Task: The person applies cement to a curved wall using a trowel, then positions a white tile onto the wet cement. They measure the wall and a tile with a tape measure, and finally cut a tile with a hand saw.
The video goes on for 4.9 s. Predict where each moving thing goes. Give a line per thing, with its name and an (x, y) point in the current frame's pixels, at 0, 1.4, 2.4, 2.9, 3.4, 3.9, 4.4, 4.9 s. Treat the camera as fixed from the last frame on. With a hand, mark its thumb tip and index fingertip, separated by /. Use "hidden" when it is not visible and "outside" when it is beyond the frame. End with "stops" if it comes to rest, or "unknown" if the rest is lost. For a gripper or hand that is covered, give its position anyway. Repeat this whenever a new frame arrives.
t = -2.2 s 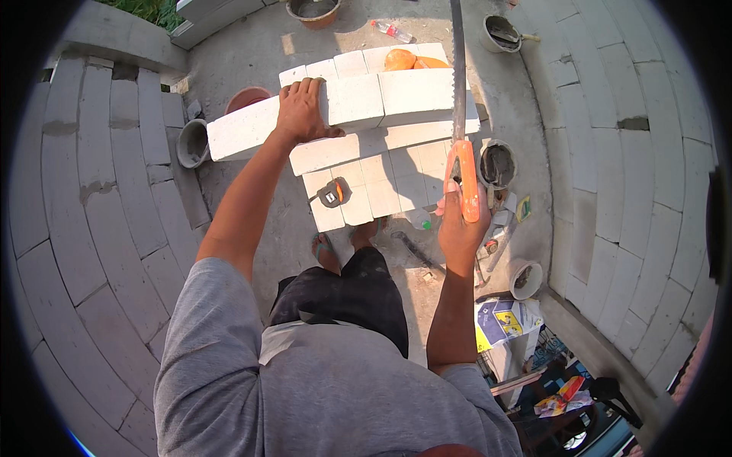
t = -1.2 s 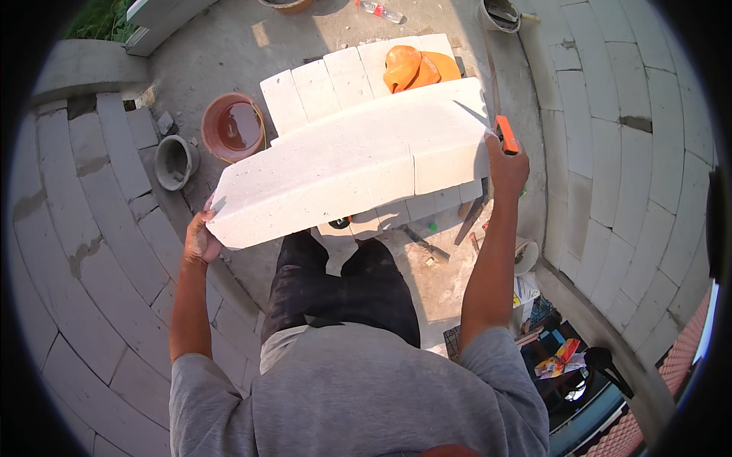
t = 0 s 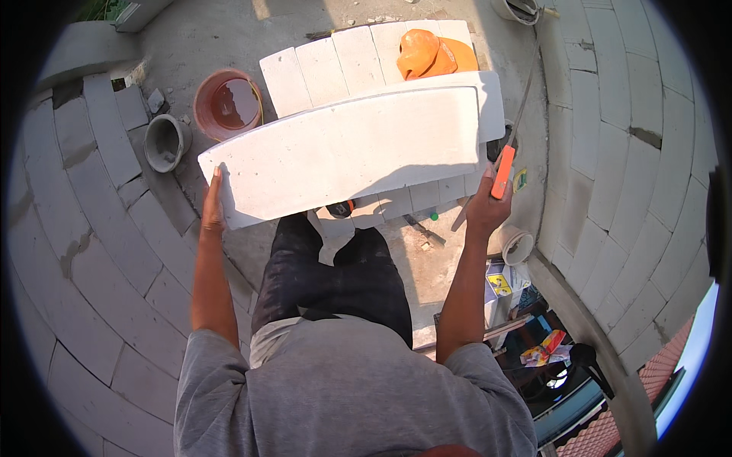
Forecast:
hand saw with orange handle: (514, 135) (398, 135) (409, 183) (423, 195) (410, 193) (409, 196) (412, 192) (411, 190)
long white concrete block: (348, 155) (356, 141) (344, 147) stops
left hand: (217, 169)/(219, 165) (381, 106)/(368, 103) (349, 188)/(301, 132) (328, 188)/(304, 127) (318, 181)/(305, 125) stops
right hand: (489, 172)/(490, 173) (410, 216)/(420, 224) (413, 252)/(421, 254) (422, 258)/(425, 260) (409, 248)/(415, 253) (409, 261)/(413, 263) (416, 259)/(421, 263) (417, 255)/(422, 259)

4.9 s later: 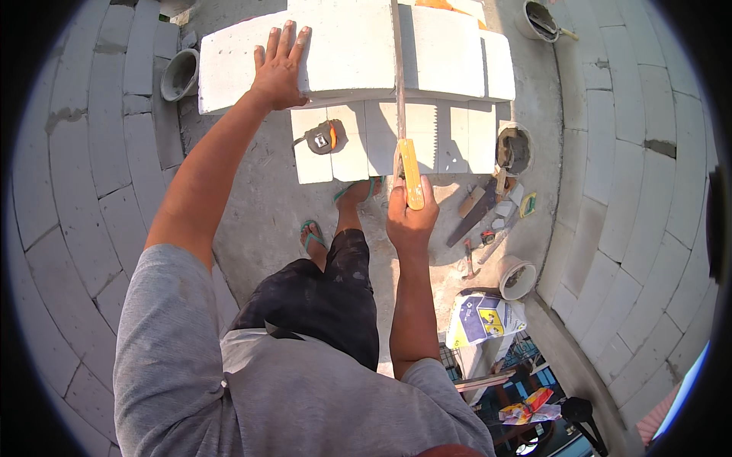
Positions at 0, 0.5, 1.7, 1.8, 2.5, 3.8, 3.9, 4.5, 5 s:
hand saw with orange handle: (400, 103) (400, 106) (400, 97) (401, 100) (404, 131) (403, 130) (402, 111) (472, 124) (483, 143)
right hand: (399, 194)/(404, 202) (395, 193)/(400, 200) (399, 193)/(403, 199) (400, 196)/(404, 201) (403, 225)/(404, 229) (403, 224)/(405, 229) (402, 203)/(407, 210) (443, 218)/(446, 231) (433, 168)/(449, 173)

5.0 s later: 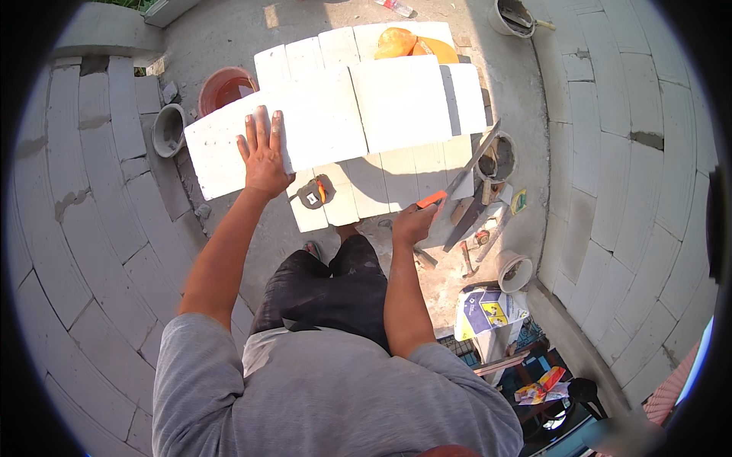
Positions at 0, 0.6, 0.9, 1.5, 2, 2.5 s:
hand saw with orange handle: (460, 177) (432, 165) (432, 165) (432, 165) (432, 165) hidden
long white concrete block: (320, 121) (316, 126) (315, 132) (256, 184) (263, 186) (250, 189)
left hand: (290, 178)/(278, 113) (286, 161)/(245, 111) (214, 143)/(221, 143) (165, 200)/(181, 196) (178, 189)/(197, 193) (171, 190)/(191, 191)
right hand: (417, 204)/(431, 205) (462, 84)/(464, 92) (464, 75)/(457, 91) (359, 124)/(377, 126) (342, 133)/(362, 132) (292, 131)/(331, 123)

